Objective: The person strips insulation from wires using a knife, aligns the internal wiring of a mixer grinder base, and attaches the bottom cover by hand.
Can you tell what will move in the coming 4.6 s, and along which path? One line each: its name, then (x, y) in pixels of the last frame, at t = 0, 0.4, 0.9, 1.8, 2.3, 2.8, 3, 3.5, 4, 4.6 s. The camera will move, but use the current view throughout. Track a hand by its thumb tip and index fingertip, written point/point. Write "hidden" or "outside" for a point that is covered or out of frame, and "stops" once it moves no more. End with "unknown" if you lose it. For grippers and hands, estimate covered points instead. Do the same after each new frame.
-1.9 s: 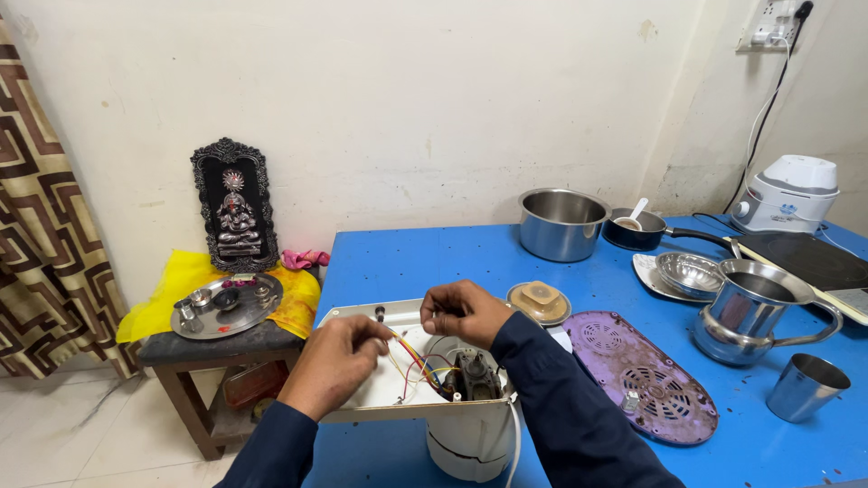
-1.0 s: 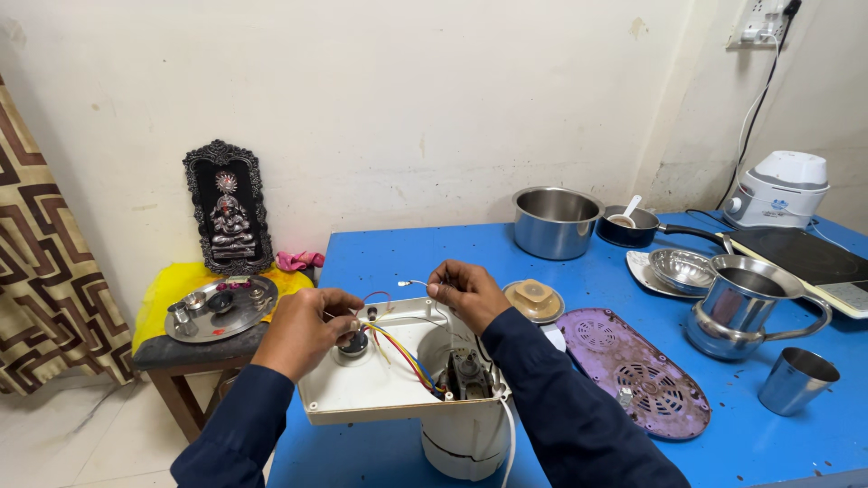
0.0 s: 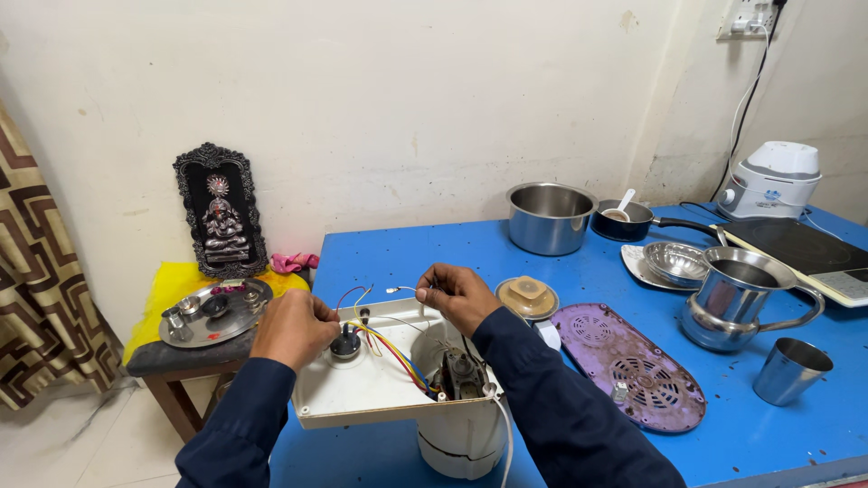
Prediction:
purple vented bottom cover: (627, 366) (627, 366) (627, 366) (627, 366) (627, 366) (627, 366) (627, 366) (627, 366) (632, 348) (577, 260)
thin black wire: (469, 347) (466, 348) (464, 348) (465, 341) (467, 332) (461, 327) (457, 318) (493, 322) (506, 310) (456, 317)
left hand: (333, 327)/(332, 321) (340, 324)/(331, 325) (348, 333)/(338, 327) (365, 308)/(361, 301) (409, 283)/(416, 287) (458, 318)/(455, 320) (456, 317)/(453, 313) (489, 331)/(489, 327) (502, 322)/(503, 317) (449, 319)/(453, 317)
right hand: (418, 294)/(419, 296) (416, 297)/(417, 300) (416, 299)/(419, 302) (418, 294)/(421, 298) (440, 284)/(425, 290) (460, 296)/(449, 290) (496, 292)/(484, 287) (584, 361)/(586, 350) (600, 386)/(606, 372) (569, 312)/(563, 297)

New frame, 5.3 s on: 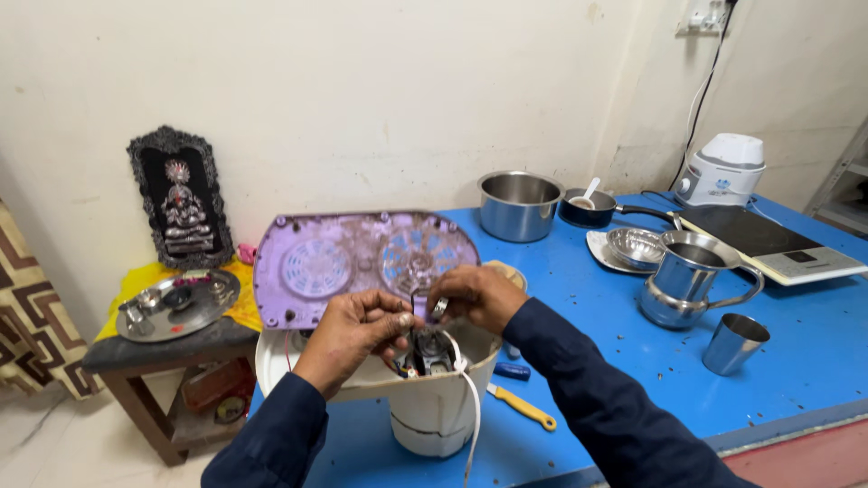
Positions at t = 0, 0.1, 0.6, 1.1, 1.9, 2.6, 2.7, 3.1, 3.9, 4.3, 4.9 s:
purple vented bottom cover: (366, 268) (367, 269) (369, 278) (369, 282) (374, 257) (392, 218) (392, 213) (401, 216) (430, 199) (443, 195) (426, 202)
thin black wire: (412, 312) (413, 317) (413, 328) (412, 333) (414, 328) (427, 327) (435, 327) (449, 333) stops
left hand: (403, 317)/(406, 314) (405, 319)/(408, 317) (410, 324)/(410, 316) (409, 328)/(414, 308) (411, 315)/(420, 309) (422, 319)/(425, 322) (430, 325)/(430, 327) (425, 316)/(433, 327) (414, 321)/(418, 333) stops
right hand: (450, 313)/(431, 308) (449, 320)/(431, 313) (452, 294)/(425, 275) (452, 257)/(489, 246) (461, 237)/(458, 236) (480, 254)/(498, 256) (481, 253)/(497, 256) (476, 256)/(494, 260) (461, 266)/(480, 261) (460, 268)/(479, 262) (453, 271)/(461, 257)

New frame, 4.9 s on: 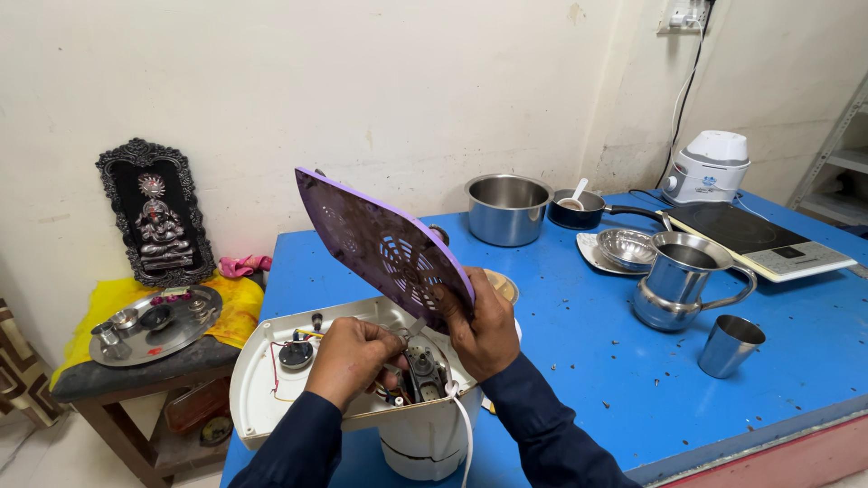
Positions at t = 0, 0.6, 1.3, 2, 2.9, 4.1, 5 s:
purple vented bottom cover: (382, 248) (370, 254) (399, 241) (402, 242) (396, 242) (393, 235) (365, 240)
thin white wire with connector: hidden hidden (370, 354) (373, 354) (387, 351) (400, 341) (401, 367)
left hand: (397, 341)/(402, 353) (400, 339)/(404, 357) (370, 340)/(377, 332) (382, 346)/(386, 343) (391, 344)/(392, 354) (394, 339)/(399, 345) (372, 328)/(380, 343)
right hand: (437, 291)/(445, 274) (427, 300)/(441, 293) (469, 269)/(471, 252) (478, 265)/(478, 245) (470, 270)/(472, 246) (466, 277)/(466, 258) (452, 286)/(455, 266)

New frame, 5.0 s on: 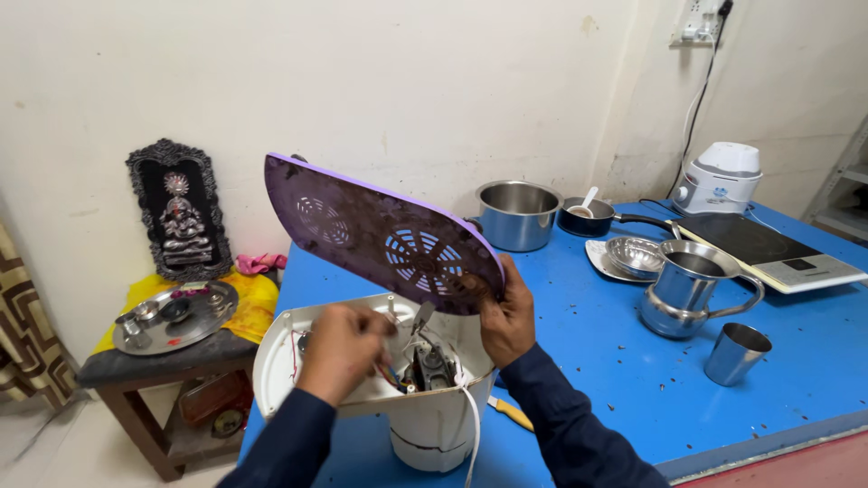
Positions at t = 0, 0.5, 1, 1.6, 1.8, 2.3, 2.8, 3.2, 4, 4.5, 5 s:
purple vented bottom cover: (385, 233) (375, 254) (380, 293) (381, 313) (383, 321) (379, 325) (378, 296) (376, 276) (382, 314) (385, 337) (381, 342)
left hand: (388, 318)/(395, 333) (194, 231)/(261, 259) (243, 299)/(259, 310) (268, 359)/(257, 335) (252, 353)/(260, 343) (256, 354)/(256, 354) (238, 308)/(246, 316) (240, 292)/(248, 297) (245, 331)/(259, 325) (263, 352)/(265, 344) (263, 358)/(264, 348)
right hand: (466, 280)/(469, 261) (486, 273)/(481, 260) (484, 307)/(479, 284) (485, 293)/(468, 266) (485, 292)/(466, 265) (480, 298)/(461, 268) (488, 277)/(461, 255) (490, 259)/(461, 242) (491, 287)/(469, 270) (488, 303)/(465, 285) (507, 304)/(469, 285)

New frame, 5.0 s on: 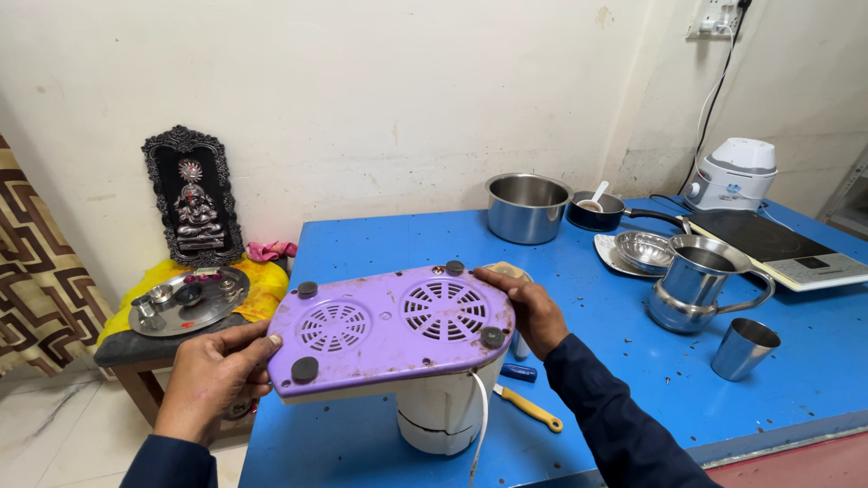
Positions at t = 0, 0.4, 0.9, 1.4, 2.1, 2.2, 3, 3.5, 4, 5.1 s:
left hand: (276, 339)/(276, 330) (278, 340)/(276, 332) (278, 341)/(277, 332) (279, 337)/(276, 329) (278, 324)/(268, 320) (279, 324)/(269, 320) (276, 327)/(276, 324) (281, 314)/(287, 309) (287, 306)/(299, 295) (291, 293)/(285, 283)
right hand: (515, 292)/(477, 273) (505, 300)/(478, 274) (507, 300)/(480, 274) (503, 299)/(475, 276) (494, 303)/(474, 278) (494, 302)/(473, 277) (495, 301)/(476, 282) (489, 291)/(474, 278) (486, 285)/(467, 276) (482, 283)/(486, 259)

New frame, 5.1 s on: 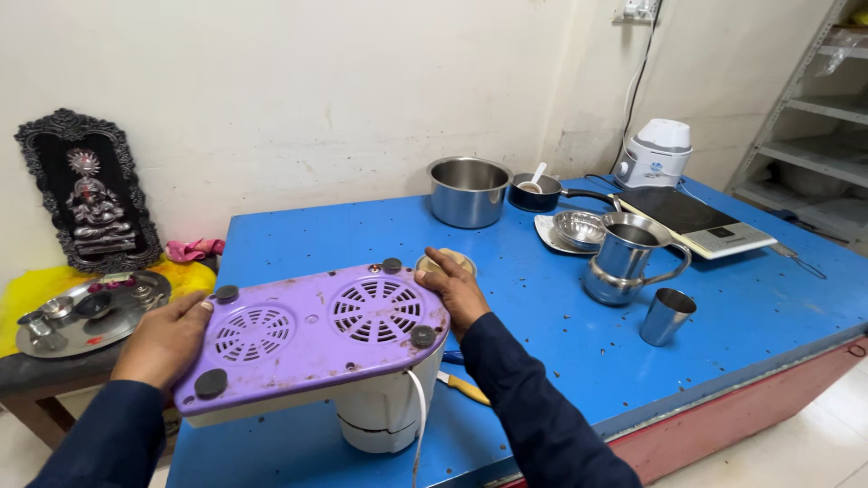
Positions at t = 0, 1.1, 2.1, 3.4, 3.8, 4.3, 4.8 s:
purple vented bottom cover: (315, 333) (286, 315) stops
left hand: (211, 299)/(205, 289) (406, 297)/(414, 269) (498, 386)/(499, 375) (475, 337)/(464, 316) (473, 332)/(471, 304) (467, 379)/(468, 340) (482, 421)/(483, 378)
right hand: (421, 276)/(425, 251) (466, 289)/(452, 286) (525, 342)/(545, 316) (492, 353)/(475, 316) (505, 331)/(493, 294) (488, 350)/(491, 325) (515, 380)/(493, 354)

